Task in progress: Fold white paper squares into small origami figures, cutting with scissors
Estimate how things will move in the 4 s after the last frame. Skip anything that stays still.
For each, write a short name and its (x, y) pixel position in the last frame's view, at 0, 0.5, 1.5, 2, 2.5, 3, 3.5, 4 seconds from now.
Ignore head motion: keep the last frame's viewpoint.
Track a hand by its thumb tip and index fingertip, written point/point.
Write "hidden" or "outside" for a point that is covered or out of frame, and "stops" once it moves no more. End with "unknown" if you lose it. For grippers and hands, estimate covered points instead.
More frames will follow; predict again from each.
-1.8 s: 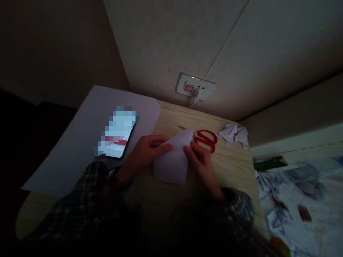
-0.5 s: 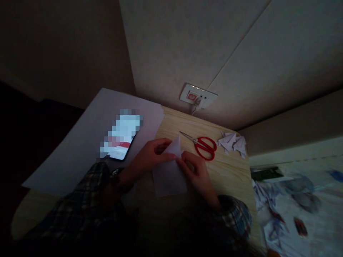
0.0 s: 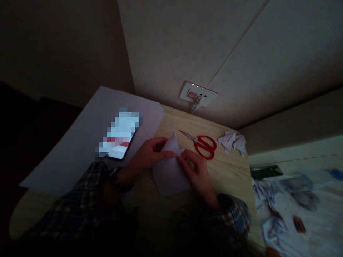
white paper square with creases: (170, 168) (169, 168) (167, 174) (169, 172) (169, 177) (163, 229) hidden hidden
left hand: (177, 154)/(175, 147) (177, 151)/(173, 147) (166, 138)/(163, 141) (173, 146)/(170, 143) (170, 145)/(165, 150) (172, 182)/(165, 186) unknown
right hand: (178, 157)/(180, 167) (177, 157)/(181, 169) (172, 163)/(177, 175) (176, 160)/(180, 172) (177, 161)/(178, 173) (182, 207)/(182, 217) unknown

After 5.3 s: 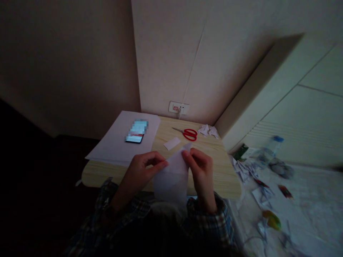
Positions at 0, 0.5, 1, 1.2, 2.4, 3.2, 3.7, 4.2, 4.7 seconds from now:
white paper square with creases: (173, 177) (170, 173) (160, 171) (161, 173) (165, 178) (165, 174) (162, 177) (159, 171) (161, 171)
right hand: (184, 151)/(187, 165) (185, 151)/(178, 153) (172, 159)/(174, 161) (171, 160)/(172, 162) (174, 148)/(176, 153) (166, 158)/(168, 162) (166, 158)/(168, 160) (170, 162)/(172, 164) (168, 160)/(170, 163)

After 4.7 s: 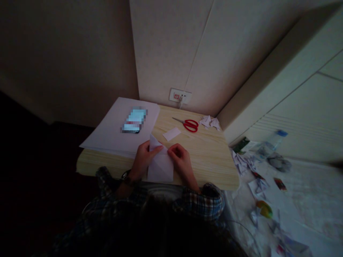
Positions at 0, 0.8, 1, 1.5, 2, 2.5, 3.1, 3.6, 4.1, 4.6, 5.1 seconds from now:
white paper square with creases: (160, 161) (162, 165) (162, 164) (163, 162) (165, 156) (162, 166) (165, 154) (163, 150) (160, 143) (156, 146) (164, 144)
left hand: (163, 146)/(160, 146) (167, 148)/(166, 149) (161, 145)/(161, 147) (149, 131)/(149, 133) (167, 143)/(162, 146) (168, 152)/(166, 153) (163, 145)/(160, 147) (159, 140)/(156, 142) (153, 136)/(150, 136) (155, 137)/(152, 136) (162, 144)/(160, 142)
right hand: (167, 151)/(169, 153) (170, 151)/(170, 154) (170, 151)/(170, 155) (171, 151)/(171, 154) (173, 147)/(174, 149) (170, 139)/(172, 141) (170, 146)/(170, 151) (172, 145)/(170, 144) (174, 150)/(171, 141) (165, 157)/(156, 156) (161, 154)/(163, 155)

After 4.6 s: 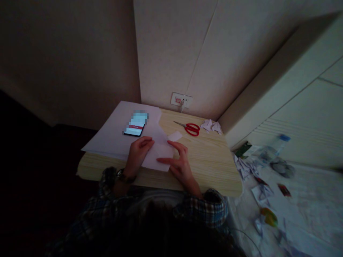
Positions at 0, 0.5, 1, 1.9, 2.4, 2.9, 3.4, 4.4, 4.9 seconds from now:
white paper square with creases: (158, 150) (166, 149) (167, 145) (166, 144) (169, 145) (169, 146) (171, 146) (171, 149) (172, 150)
left hand: (156, 141)/(153, 140) (164, 149)/(161, 147) (162, 147)/(164, 146) (162, 146)/(163, 142) (165, 150)/(165, 146) (164, 149)/(163, 147) (163, 152)/(162, 147) (161, 154)/(160, 152) (162, 156)/(160, 153)
right hand: (166, 162)/(157, 160) (163, 159)/(165, 159) (169, 154)/(167, 156) (169, 153)/(170, 149) (172, 151)/(170, 148) (172, 151)/(173, 149) (182, 150)/(184, 154) (185, 152)/(187, 157) (185, 152)/(187, 157)

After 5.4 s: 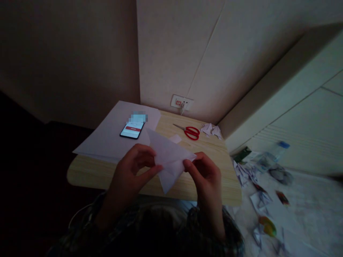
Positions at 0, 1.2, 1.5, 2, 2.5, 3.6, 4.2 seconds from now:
white paper square with creases: (169, 159) (173, 181) (172, 182) (171, 176) (170, 156) (184, 164) (181, 163)
left hand: (163, 164)/(154, 155) (174, 161)/(174, 165) (173, 162)/(172, 166) (172, 160)/(170, 162) (156, 144)/(151, 147) (164, 157)/(165, 173) (174, 165)/(170, 167)
right hand: (184, 160)/(186, 165) (172, 164)/(174, 170) (170, 165)/(172, 171) (174, 162)/(173, 167) (180, 156)/(185, 152) (191, 152)/(195, 157) (187, 155)/(192, 156)

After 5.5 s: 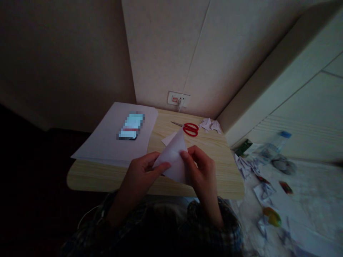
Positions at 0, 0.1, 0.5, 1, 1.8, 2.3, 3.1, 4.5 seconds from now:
white paper square with creases: (175, 158) (175, 158) (174, 159) (172, 160) (167, 163) (161, 167) (159, 170) (155, 176)
left hand: (171, 163)/(170, 164) (170, 161)/(169, 168) (169, 160)/(166, 168) (170, 161)/(168, 164) (169, 161)/(164, 158) (168, 161)/(164, 154) (162, 153)/(160, 151) (144, 143)/(145, 146)
right hand: (182, 151)/(183, 163) (181, 151)/(183, 163) (180, 150)/(181, 163) (179, 154)/(182, 168) (173, 157)/(174, 167) (168, 162)/(171, 174) (168, 163)/(169, 176) (165, 167)/(166, 179)

